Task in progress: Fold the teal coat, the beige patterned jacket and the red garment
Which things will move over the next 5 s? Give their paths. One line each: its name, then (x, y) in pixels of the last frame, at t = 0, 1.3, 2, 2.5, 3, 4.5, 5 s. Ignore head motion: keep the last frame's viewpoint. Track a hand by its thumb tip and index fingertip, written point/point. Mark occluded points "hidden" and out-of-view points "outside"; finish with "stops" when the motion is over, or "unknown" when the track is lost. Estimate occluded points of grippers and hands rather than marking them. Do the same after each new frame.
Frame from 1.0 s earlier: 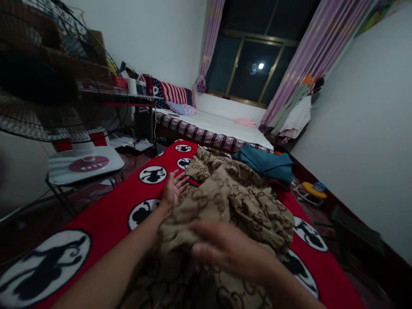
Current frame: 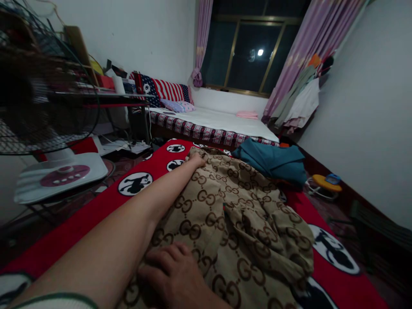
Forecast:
beige patterned jacket: (225, 223) (213, 229) (210, 247) (214, 238) (202, 258) (209, 253) (212, 253)
left hand: (210, 161)/(207, 155) (196, 173)/(199, 166) (189, 236)/(193, 211) (196, 243)/(198, 219) (161, 206)/(169, 202) (190, 219)/(189, 208) (200, 224)/(201, 222)
right hand: outside/(136, 272) (153, 275)/(154, 245) (191, 236)/(184, 234) (197, 198)/(200, 187) (172, 243)/(171, 232) (337, 194)/(362, 197) (378, 206)/(377, 193)

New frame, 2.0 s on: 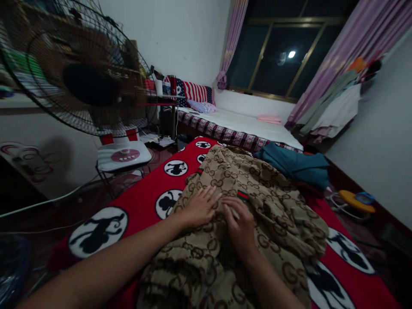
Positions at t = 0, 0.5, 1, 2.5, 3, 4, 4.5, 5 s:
beige patterned jacket: (238, 219) (237, 218) (231, 225) (238, 221) (241, 220) (241, 208) (252, 205) (243, 208)
left hand: (219, 211)/(222, 194) (224, 216)/(226, 201) (201, 184)/(207, 182) (220, 198)/(218, 191) (229, 203)/(228, 203) (228, 158)/(226, 152) (230, 161)/(229, 152) (234, 183)/(235, 173)
right hand: (227, 205)/(221, 204) (224, 186)/(226, 178) (209, 210)/(207, 204) (351, 186)/(370, 188) (382, 195)/(377, 181) (201, 215)/(201, 211) (194, 216)/(199, 196) (195, 215)/(195, 206)

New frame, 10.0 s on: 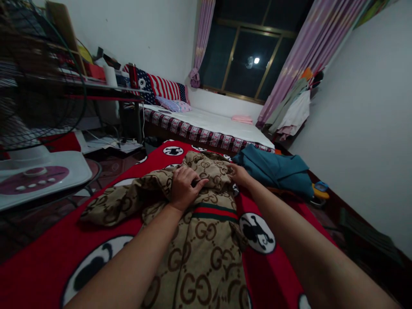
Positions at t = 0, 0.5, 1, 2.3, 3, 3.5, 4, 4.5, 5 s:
beige patterned jacket: (196, 219) (195, 220) (198, 232) (164, 276) outside outside (196, 256) (197, 223) (198, 220)
left hand: (207, 179)/(198, 183) (213, 184)/(214, 182) (212, 193)/(206, 180) (133, 235)/(137, 217) unknown
right hand: (227, 176)/(227, 168) (224, 164)/(223, 163) (210, 182)/(214, 172) (179, 263)/(183, 230) (235, 241)/(224, 224) (226, 258)/(233, 226) (217, 253)/(216, 241) (231, 170)/(234, 163) (220, 162)/(219, 164)

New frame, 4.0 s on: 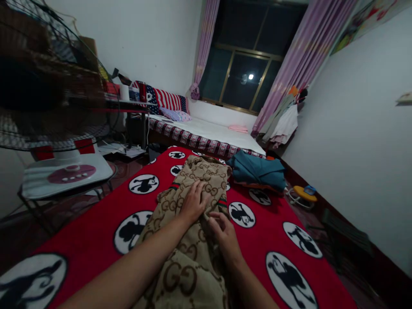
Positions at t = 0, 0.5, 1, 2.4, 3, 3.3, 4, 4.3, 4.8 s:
beige patterned jacket: (196, 223) (197, 207) (198, 205) (194, 228) (193, 232) (186, 233) (184, 238) (187, 243) (194, 238)
left hand: (208, 194)/(207, 183) (191, 191)/(199, 189) (196, 190)/(200, 181) (201, 192)/(197, 182) (204, 198)/(200, 184) (182, 189)/(173, 175) (159, 218)/(173, 206) (128, 248)/(167, 237) (164, 261)/(169, 258)
right hand: (211, 217)/(210, 213) (224, 169)/(227, 164) (215, 163)/(215, 165) (221, 215)/(218, 213) (214, 206)/(216, 207) (212, 211)/(215, 209) (205, 233)/(189, 225) (241, 272)/(210, 253) (213, 253)/(202, 242)

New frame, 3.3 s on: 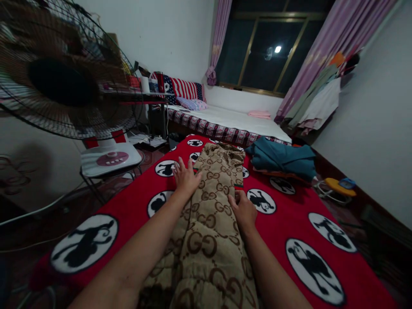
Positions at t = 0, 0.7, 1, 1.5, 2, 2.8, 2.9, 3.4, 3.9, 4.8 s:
beige patterned jacket: (206, 213) (204, 216) (207, 220) (213, 216) (223, 167) (219, 195) (221, 198) (217, 201) stops
left hand: (201, 174)/(192, 161) (182, 198)/(194, 188) (159, 218)/(190, 213) (188, 231)/(192, 230) (210, 141)/(207, 145) (199, 194)/(199, 190) (224, 170)/(228, 163) (223, 171)/(224, 163) (214, 163)/(209, 155) (207, 158)/(203, 153)
right hand: (230, 196)/(233, 194) (223, 214)/(209, 206) (260, 251)/(229, 231) (231, 231)/(221, 221) (254, 158)/(254, 161) (244, 205)/(244, 198) (241, 173)/(240, 159) (223, 169)/(228, 165) (235, 173)/(236, 167) (241, 174)/(250, 170)

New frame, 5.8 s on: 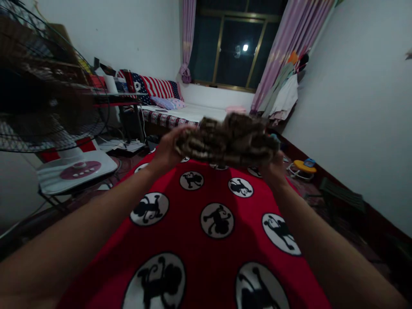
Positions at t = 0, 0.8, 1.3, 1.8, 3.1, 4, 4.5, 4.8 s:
beige patterned jacket: (227, 142) (212, 189) (211, 188) (210, 186) (209, 188) (210, 192) stops
left hand: (193, 152)/(193, 135) (213, 187)/(209, 173) (191, 173)/(192, 170) (200, 190)/(204, 179) (199, 175)/(195, 181) (215, 169)/(206, 158) (206, 165)/(198, 158) (206, 165)/(198, 158)
right hand: (250, 156)/(250, 149) (217, 186)/(218, 173) (215, 196)/(215, 193) (219, 218)/(213, 209) (228, 198)/(224, 196) (222, 176)/(216, 173) (216, 169)/(220, 163) (216, 170)/(220, 163)

